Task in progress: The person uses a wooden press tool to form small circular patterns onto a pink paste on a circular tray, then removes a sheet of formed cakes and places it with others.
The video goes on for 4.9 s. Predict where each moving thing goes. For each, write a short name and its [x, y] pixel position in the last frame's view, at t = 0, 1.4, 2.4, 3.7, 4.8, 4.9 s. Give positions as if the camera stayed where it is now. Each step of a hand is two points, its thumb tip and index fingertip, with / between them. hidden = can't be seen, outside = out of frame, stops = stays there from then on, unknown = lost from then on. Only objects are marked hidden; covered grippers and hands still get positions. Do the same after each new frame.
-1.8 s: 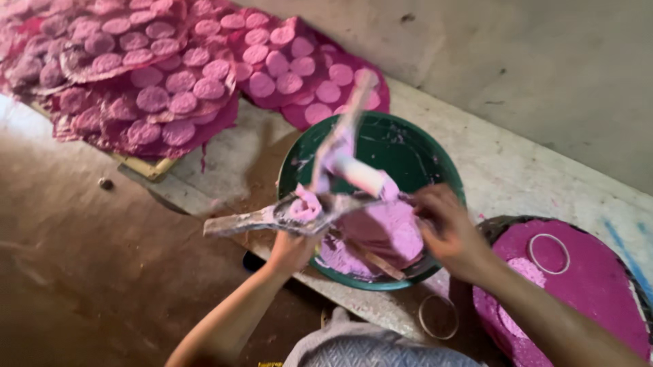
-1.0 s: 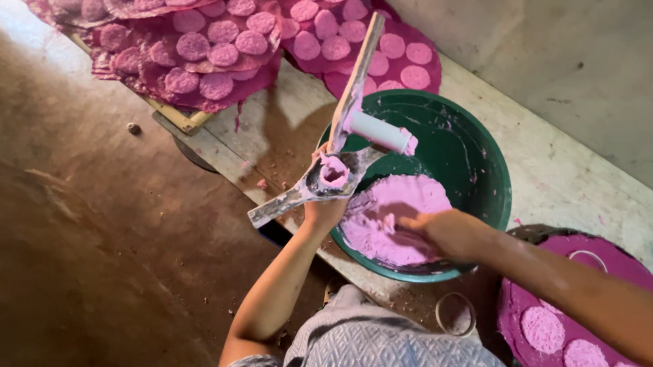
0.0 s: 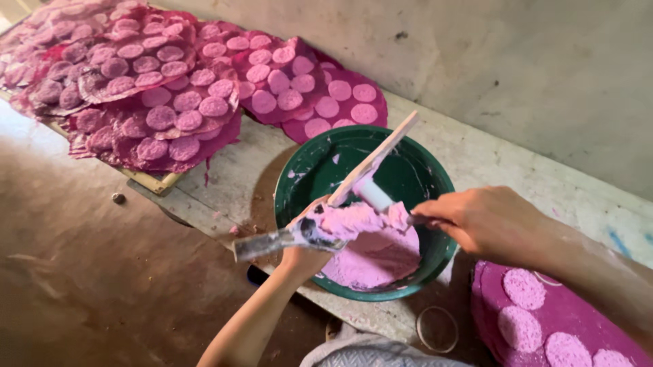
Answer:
wooden dough press with plunger: [329, 216] [325, 197] [335, 226] [429, 211] [594, 360] [608, 361]
dough spatula: [396, 218] [395, 239] [356, 241] [335, 262] stops
left hand: [354, 230]/[341, 200] [336, 208]/[320, 182] [344, 232]/[342, 211] [405, 268]/[410, 243] outside/[595, 335] outside/[633, 316]
right hand: [427, 226]/[403, 210] [418, 248]/[405, 247] [377, 253]/[377, 245] [482, 213]/[487, 159] outside outside

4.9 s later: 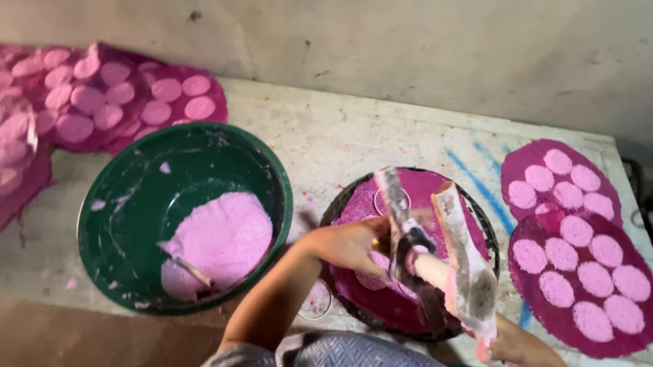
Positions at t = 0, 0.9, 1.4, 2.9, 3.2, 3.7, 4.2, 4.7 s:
wooden dough press with plunger: [434, 267] [187, 247] [290, 175] [456, 250] [395, 270] [393, 213] [382, 215] [381, 205]
white ring mold: [392, 202] [392, 202] [392, 202] [367, 231] [362, 230] [354, 227] stops
left hand: [394, 283]/[426, 223] [118, 210]/[120, 179] [276, 315]/[287, 305] [357, 246]/[351, 207] [317, 205]/[365, 183] [321, 164]/[333, 155] [310, 167]/[324, 164] [309, 147]/[329, 149]
right hand: [488, 345]/[449, 293] [234, 314]/[235, 249] [323, 239]/[306, 216] [475, 324]/[436, 276] [451, 300]/[415, 310] [438, 225]/[427, 246] [416, 225]/[409, 264] [411, 222]/[408, 249]

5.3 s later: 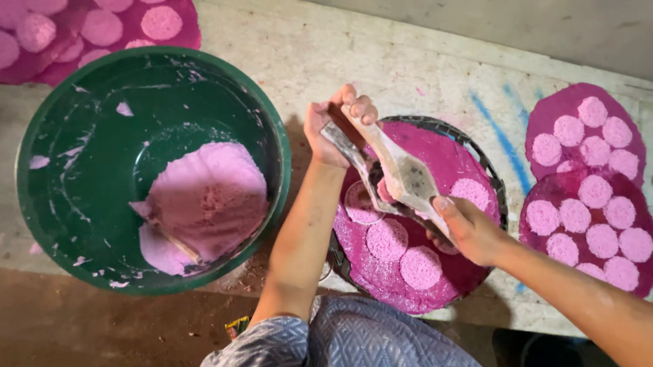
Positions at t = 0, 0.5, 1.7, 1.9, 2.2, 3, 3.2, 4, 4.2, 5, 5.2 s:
wooden dough press with plunger: [402, 181] [405, 195] [229, 117] [192, 103] [180, 124] [210, 92] [121, 172] [190, 186] [203, 195] [137, 363] outside
left hand: [325, 108]/[348, 108] [320, 131]/[352, 122] outside/[54, 32] outside/[19, 33] [29, 54]/[70, 72] [52, 200]/outside [47, 253]/outside [100, 307]/[87, 315] [101, 341]/[91, 350] [162, 340]/[197, 317] [128, 351]/[175, 321]
right hand: [443, 199]/[431, 224] [455, 229]/[417, 223] [294, 114]/[330, 162] [255, 109]/[300, 149] [219, 136]/[251, 152] [256, 131]/[220, 192] [215, 191]/[183, 248] [248, 221]/[215, 274] [256, 227]/[213, 279] outside/[148, 338] outside

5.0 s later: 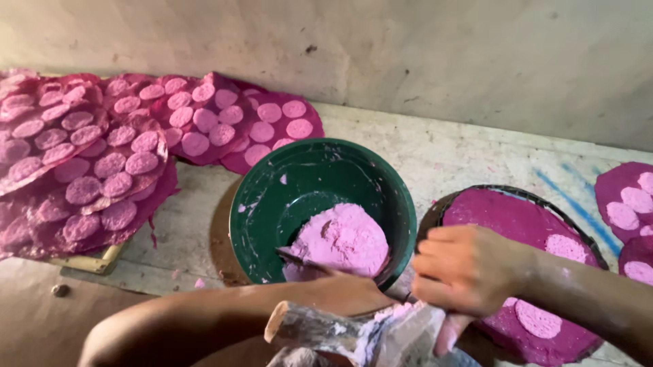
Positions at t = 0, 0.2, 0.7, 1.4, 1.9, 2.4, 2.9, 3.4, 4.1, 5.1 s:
wooden dough press with plunger: [383, 334] [393, 342] [352, 262] [383, 264] [385, 267] [386, 266] [368, 259] [357, 251] [353, 253] [245, 254]
left hand: [376, 333]/[395, 322] [353, 339]/[378, 324] [291, 290]/[321, 277] [368, 311]/[381, 280] [367, 312]/[379, 283] [369, 311]/[380, 283] [354, 297]/[366, 270] [353, 285]/[352, 265] [350, 291]/[355, 269] [272, 277]/[263, 268]
right hand: [433, 364]/[424, 293] [429, 357]/[425, 330] [463, 233]/[468, 230] [462, 264]/[455, 280] [452, 281]/[445, 281] [455, 267]/[431, 284] [460, 236]/[453, 233] [434, 273]/[416, 254] [418, 264]/[394, 268] [450, 261]/[429, 240]

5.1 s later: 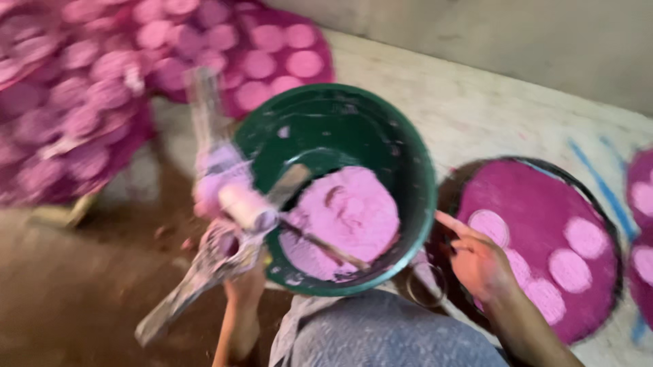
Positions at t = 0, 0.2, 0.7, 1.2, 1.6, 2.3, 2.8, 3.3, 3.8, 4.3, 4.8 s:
wooden dough press with plunger: [230, 219] [203, 231] [200, 216] [205, 207] [207, 208] [234, 205] [253, 209] [223, 205] [228, 200] [298, 212] [327, 222]
dough spatula: [324, 248] [324, 248] [324, 248] [324, 248] [324, 248] [324, 248] [324, 248] [298, 194] [328, 236] [348, 221] [377, 245]
white ring mold: [489, 229] [489, 229] [488, 217] [488, 218] [520, 199] stops
left hand: [260, 245]/[250, 236] [248, 244]/[250, 238] [252, 230]/[250, 221] [253, 224]/[249, 215] [253, 222]/[249, 212] [264, 224]/[256, 212] [255, 202]/[244, 181] [247, 203]/[208, 181] [254, 198]/[218, 177] [303, 233]/[286, 185] [336, 242]/[318, 190]
right hand: [458, 243]/[436, 216] [504, 221]/[499, 196] [483, 250]/[535, 211] [509, 206]/[510, 200] [495, 234]/[508, 213] [503, 209]/[513, 199] [314, 227]/[287, 211] [340, 198]/[342, 194] [349, 250]/[329, 235] [391, 228]/[369, 221] [448, 262]/[418, 241]

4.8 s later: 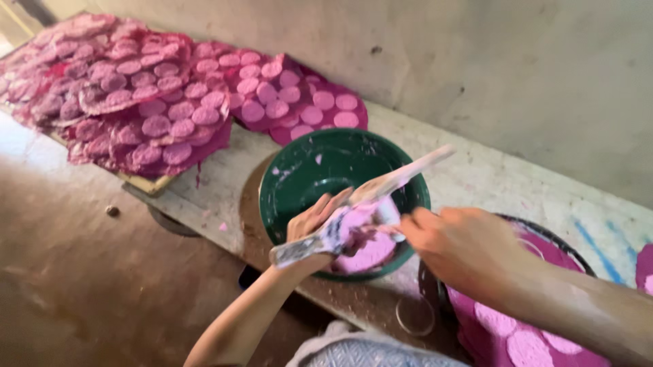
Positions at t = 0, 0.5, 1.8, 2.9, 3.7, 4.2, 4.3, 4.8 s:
wooden dough press with plunger: [345, 219] [336, 208] [320, 167] [306, 197] [300, 167] [312, 159] [303, 145] [398, 251]
dough spatula: [380, 228] [383, 208] [365, 200] [326, 212] [333, 177] [337, 210] [333, 220] hidden
left hand: [349, 237]/[343, 193] [349, 216]/[338, 186] [297, 168]/[298, 135] [316, 203]/[311, 179] [314, 183]/[302, 151] [313, 179]/[313, 154] [313, 164]/[294, 129] [356, 283]/[373, 273]
right hand: [432, 246]/[411, 229] [413, 238]/[395, 202] [376, 212]/[364, 208] [366, 221]/[352, 206] [340, 204]/[334, 171] [345, 226]/[345, 210] [347, 242]/[346, 226] [468, 228]/[480, 186]

